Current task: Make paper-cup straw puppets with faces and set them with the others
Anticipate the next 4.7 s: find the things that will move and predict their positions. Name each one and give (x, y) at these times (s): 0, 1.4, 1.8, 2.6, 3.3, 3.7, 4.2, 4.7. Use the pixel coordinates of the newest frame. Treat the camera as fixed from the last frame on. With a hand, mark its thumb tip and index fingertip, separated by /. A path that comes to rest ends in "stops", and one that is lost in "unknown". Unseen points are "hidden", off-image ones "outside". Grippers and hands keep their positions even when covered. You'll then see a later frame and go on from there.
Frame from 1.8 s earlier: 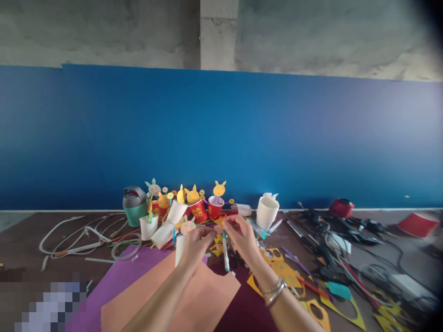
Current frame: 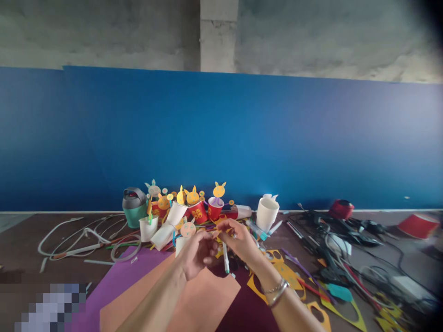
white cup puppet with pink face: (183, 241) hidden (215, 249) (221, 253) (222, 253) (222, 253) (227, 255) (229, 255)
right hand: (221, 233)/(218, 229) (225, 223)/(227, 230) (225, 226)/(226, 231) (226, 225)/(226, 230) (226, 225)/(227, 229) (226, 226)/(228, 230) (228, 229)/(229, 232) (228, 231)/(230, 235)

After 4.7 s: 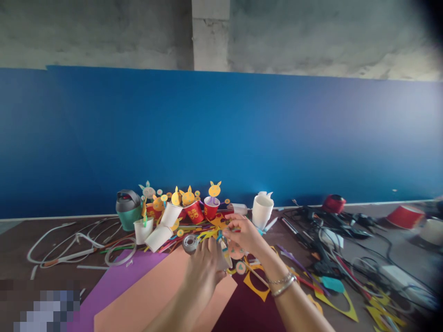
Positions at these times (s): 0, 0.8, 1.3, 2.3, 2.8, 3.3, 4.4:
white cup puppet with pink face: (224, 255) (210, 232) (210, 228) (200, 221) (206, 220) stops
left hand: (220, 271)/(218, 250) (217, 240)/(201, 225) (221, 236)/(214, 225) (208, 226)/(203, 218) (213, 231)/(206, 224) stops
right hand: (223, 230)/(226, 234) (237, 211)/(237, 205) unknown

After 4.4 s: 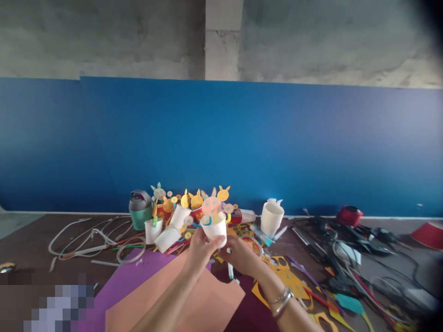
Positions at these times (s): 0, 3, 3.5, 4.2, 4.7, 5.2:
white cup puppet with pink face: (215, 225) (222, 227) (210, 222) (207, 221) (206, 220) (218, 231)
black-handled scissors: hidden hidden hidden hidden (248, 257) (233, 259)
left hand: (224, 236)/(219, 228) (205, 223)/(212, 217) (217, 231)/(218, 227) (213, 227)/(212, 224) (210, 226)/(210, 221) (220, 240)/(221, 231)
right hand: (221, 253)/(219, 255) (229, 247)/(228, 225) (236, 251)/(234, 249) (243, 257)/(237, 240) (252, 272)/(244, 254) (236, 276)/(231, 262)

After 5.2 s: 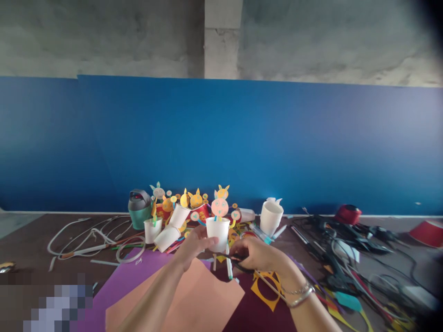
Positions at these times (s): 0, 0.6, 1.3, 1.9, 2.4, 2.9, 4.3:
white cup puppet with pink face: (217, 230) (216, 229) (206, 220) (206, 217) (176, 178) (168, 186) (170, 191)
black-handled scissors: (232, 257) (234, 260) (230, 270) (227, 280) stops
left hand: (219, 239)/(220, 230) (218, 237)/(218, 231) (209, 225)/(204, 223) (211, 228)/(204, 223) (181, 219)/(183, 224) (175, 219)/(176, 220) (176, 219)/(177, 221)
right hand: (235, 275)/(230, 260) (234, 272)/(229, 264) (232, 289)/(229, 265) (207, 223)/(211, 213) (176, 181)/(184, 178) (174, 189)/(178, 189) (181, 191)/(182, 194)

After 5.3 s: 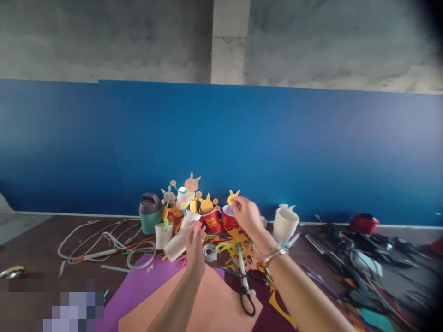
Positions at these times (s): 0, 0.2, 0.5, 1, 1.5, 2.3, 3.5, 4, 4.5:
black-handled scissors: (244, 290) (244, 290) (244, 290) (244, 290) (244, 290) (248, 285) (256, 286) (254, 304) (254, 305)
plain white paper cup: (286, 221) (286, 221) (286, 223) (289, 210) (244, 238) (218, 254) (235, 276) (216, 261) (216, 261)
left hand: (203, 228)/(200, 223) (208, 230)/(204, 225) (208, 230)/(205, 224) (206, 229)/(204, 224) (236, 250)/(229, 235) (229, 270)/(221, 252) (248, 298)/(238, 267) (227, 267)/(219, 254) (225, 267)/(219, 254)
right hand: (234, 203)/(230, 203) (283, 211)/(281, 218) (292, 220)/(291, 227) (295, 208)/(294, 213) (258, 234)/(255, 241) (254, 293)/(249, 271) (247, 294)/(252, 277) (259, 300)/(247, 303) (258, 300)/(248, 309)

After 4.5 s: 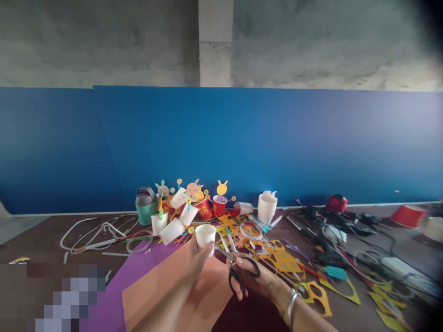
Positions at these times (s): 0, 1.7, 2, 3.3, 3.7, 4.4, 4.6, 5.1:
plain white paper cup: (206, 238) hidden (215, 238) stops
right hand: (237, 259)/(230, 269) (235, 259)/(230, 267) (234, 259)/(230, 267) (233, 259)/(230, 268) (223, 269)/(229, 268) (223, 264)/(228, 269) (219, 272)/(226, 270) (223, 262)/(228, 267)

